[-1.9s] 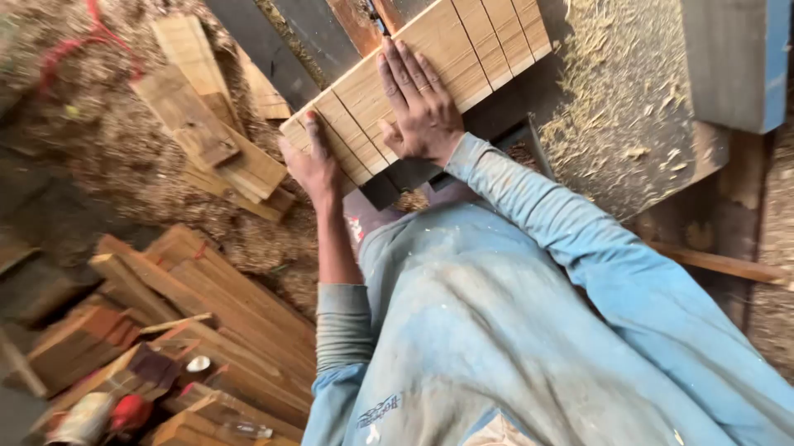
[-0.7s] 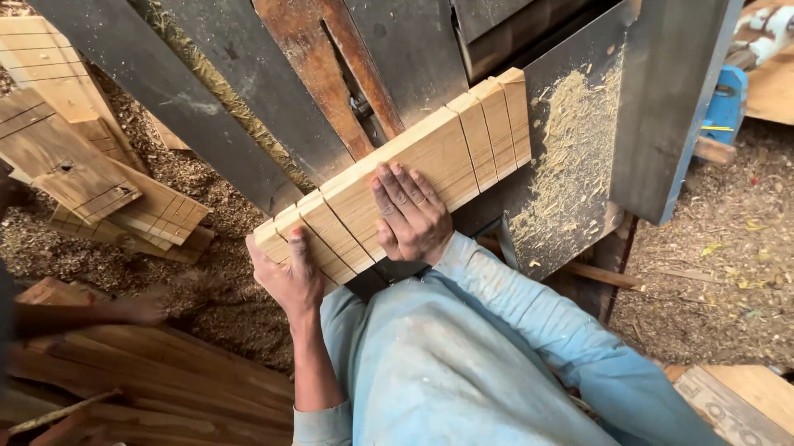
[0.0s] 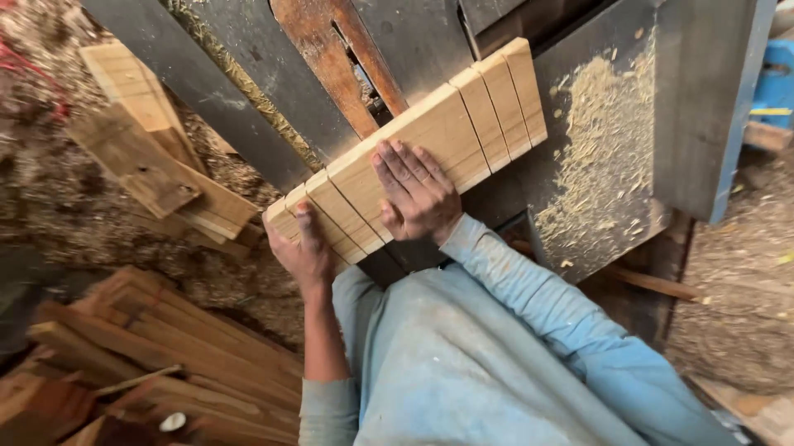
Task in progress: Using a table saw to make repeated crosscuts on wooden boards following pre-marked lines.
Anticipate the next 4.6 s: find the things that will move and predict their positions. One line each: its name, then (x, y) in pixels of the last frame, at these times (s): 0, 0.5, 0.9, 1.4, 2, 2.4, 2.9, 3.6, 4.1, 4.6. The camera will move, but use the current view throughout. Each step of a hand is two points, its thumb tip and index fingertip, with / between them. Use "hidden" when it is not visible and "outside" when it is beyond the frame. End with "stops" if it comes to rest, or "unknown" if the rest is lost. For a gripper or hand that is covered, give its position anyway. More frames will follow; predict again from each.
light wooden board with crosscut grooves: (409, 155) (419, 154) (426, 144) (430, 151) (437, 150) (401, 143) (386, 127) (424, 200) (417, 199) (414, 188)
left hand: (304, 206)/(292, 202) (305, 212)/(293, 202) (296, 209)/(294, 203) (297, 213)/(287, 199) (302, 230)/(307, 219) (303, 206)/(290, 175) (279, 229)/(272, 203) (329, 232)/(282, 237) (332, 239)/(311, 243) (329, 234)/(305, 239)
right hand: (386, 201)/(379, 153) (389, 208)/(383, 155) (391, 208)/(386, 155) (397, 214)/(390, 153) (394, 210)/(387, 151) (367, 180)/(369, 121) (335, 223)/(330, 166) (398, 250)/(395, 211) (392, 246)/(394, 199) (389, 233)/(392, 186)

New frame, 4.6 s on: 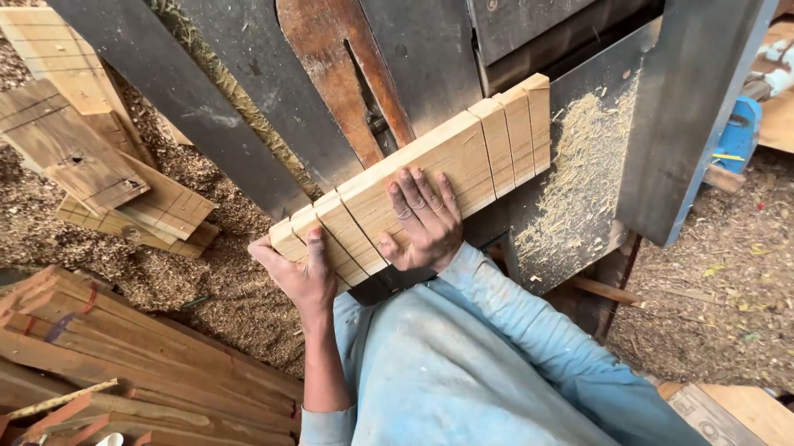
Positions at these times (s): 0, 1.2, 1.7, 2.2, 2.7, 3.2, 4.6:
light wooden board with crosscut grooves: (416, 183) (441, 166) (420, 155) (380, 112) (395, 217) (409, 211) (394, 179)
left hand: (317, 231)/(286, 236) (306, 236)/(268, 215) (283, 237)/(258, 203) (254, 187)/(251, 196) (287, 259)/(243, 253) (311, 240)/(282, 232) (298, 217)/(267, 210)
right hand: (387, 233)/(394, 180) (405, 236)/(407, 179) (371, 229)/(378, 172) (331, 209)/(330, 150) (373, 287)/(372, 240) (380, 249)/(392, 199) (375, 219)/(378, 174)

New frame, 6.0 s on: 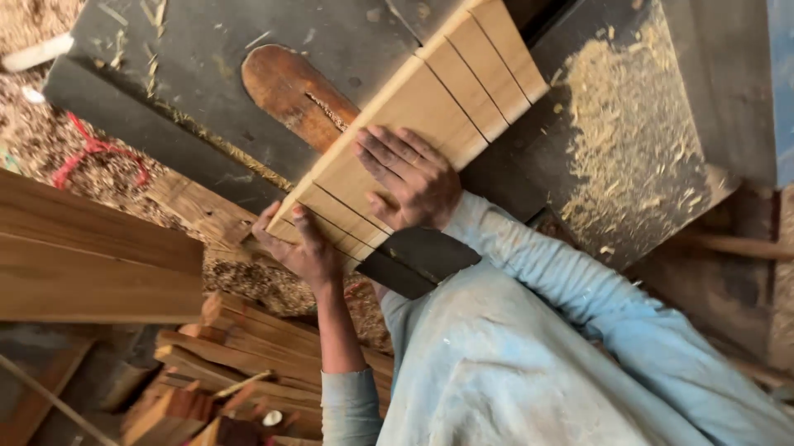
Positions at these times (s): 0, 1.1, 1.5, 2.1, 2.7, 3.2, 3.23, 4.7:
light wooden board with crosscut grooves: (409, 130) (375, 80) (354, 232) (404, 228) (390, 178) (403, 181) (411, 180) (429, 150)
left hand: (297, 211)/(283, 207) (278, 170)/(234, 186) (337, 337)/(300, 346) (403, 313)/(415, 305) (315, 284)/(305, 265) (329, 231)/(300, 222) (337, 230)/(306, 219) (368, 212)/(324, 211)
right hand: (370, 191)/(359, 138) (345, 169)/(322, 109) (528, 311)/(510, 288) (568, 290)/(554, 272) (553, 296)/(540, 287) (523, 278)/(509, 266) (514, 272)/(501, 258) (415, 198)/(408, 152)

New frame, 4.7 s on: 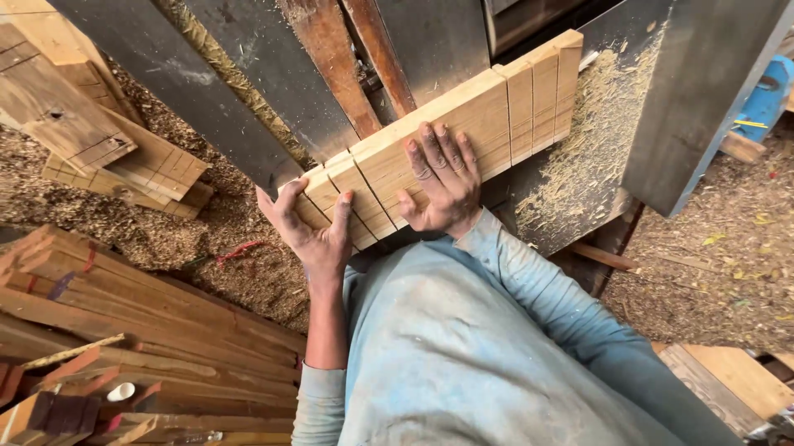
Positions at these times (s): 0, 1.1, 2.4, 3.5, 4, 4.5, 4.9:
light wooden board with crosscut grooves: (437, 142) (443, 135) (452, 147) (320, 197) (354, 206) (345, 163) (365, 151)
left hand: (350, 195)/(302, 184) (342, 188)/(299, 178) (327, 212)/(286, 204) (539, 287)/(564, 277) (508, 323)/(501, 294) (221, 178)/(177, 217) (237, 173)/(243, 199)
right hand: (405, 189)/(412, 138) (404, 182)/(406, 131) (394, 202)/(401, 148) (337, 241)/(295, 205) (383, 242)/(350, 217) (368, 227)/(388, 161) (379, 179)/(392, 123)

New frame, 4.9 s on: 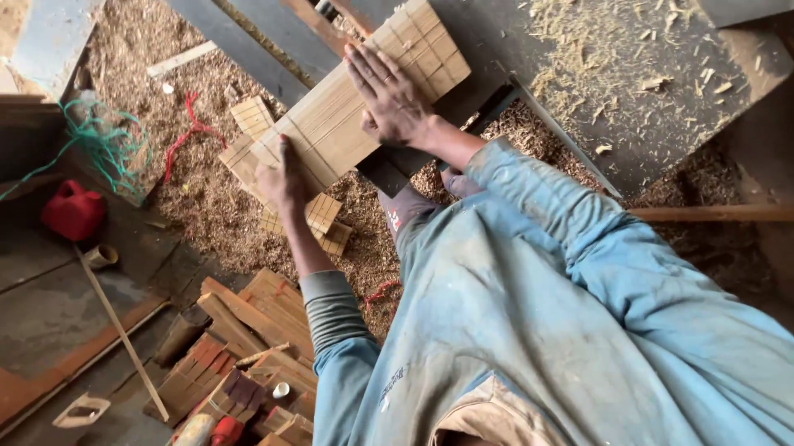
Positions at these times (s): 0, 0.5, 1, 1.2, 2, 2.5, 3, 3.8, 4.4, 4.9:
light wooden board with crosscut grooves: (360, 99) (377, 79) (378, 73) (379, 66) (367, 66) (364, 57) (361, 49) (353, 31) (358, 87) (387, 91)
left hand: (283, 137)/(296, 163) (301, 131)/(307, 157) (288, 122)/(303, 146) (290, 118)/(305, 133) (275, 114)/(294, 140) (270, 111)/(293, 137) (271, 107)/(293, 131) (266, 105)/(288, 122) (298, 178)/(287, 163) (308, 145)/(320, 162)
right hand: (368, 111)/(354, 58) (356, 111)/(342, 66) (355, 103)/(346, 56) (355, 99)/(345, 57) (343, 101)/(329, 45) (339, 91)/(324, 38) (342, 86)/(322, 29) (330, 84)/(310, 26) (344, 148)/(321, 95) (373, 122)/(355, 82)

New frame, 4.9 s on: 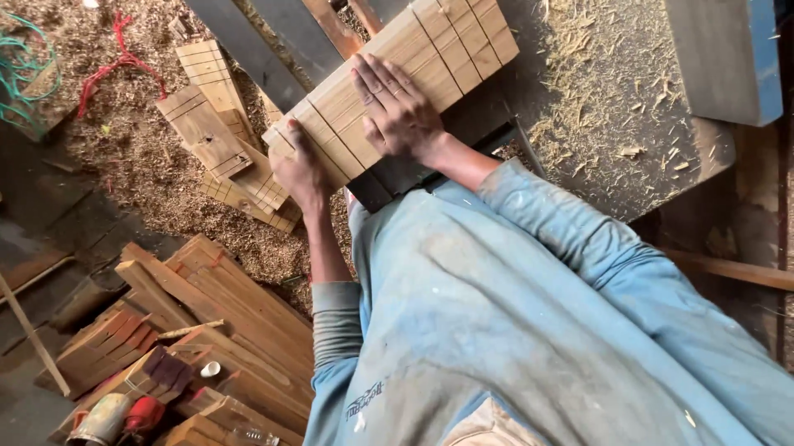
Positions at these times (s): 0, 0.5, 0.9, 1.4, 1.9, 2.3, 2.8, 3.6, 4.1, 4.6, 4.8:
light wooden board with crosscut grooves: (392, 84) (390, 65) (387, 51) (387, 51) (393, 46) (391, 41) (373, 5) (413, 146) (442, 140) (429, 122) (428, 123)
left hand: (292, 126)/(301, 142) (292, 108)/(300, 126) (276, 99)/(293, 120) (274, 94)/(293, 113) (271, 84)/(290, 117) (265, 83)/(286, 114) (286, 94)/(264, 88) (318, 202)/(318, 194) (347, 177)/(348, 181) (347, 163)/(333, 168) (349, 164)/(331, 168)
right hand: (371, 117)/(360, 67) (364, 105)/(359, 52) (361, 90)/(355, 34) (360, 76)/(354, 21) (361, 78)/(356, 16) (357, 71)/(356, 6) (351, 63)/outside (372, 190)/(371, 144) (418, 171)/(414, 126) (413, 154)/(410, 108) (413, 152)/(411, 107)

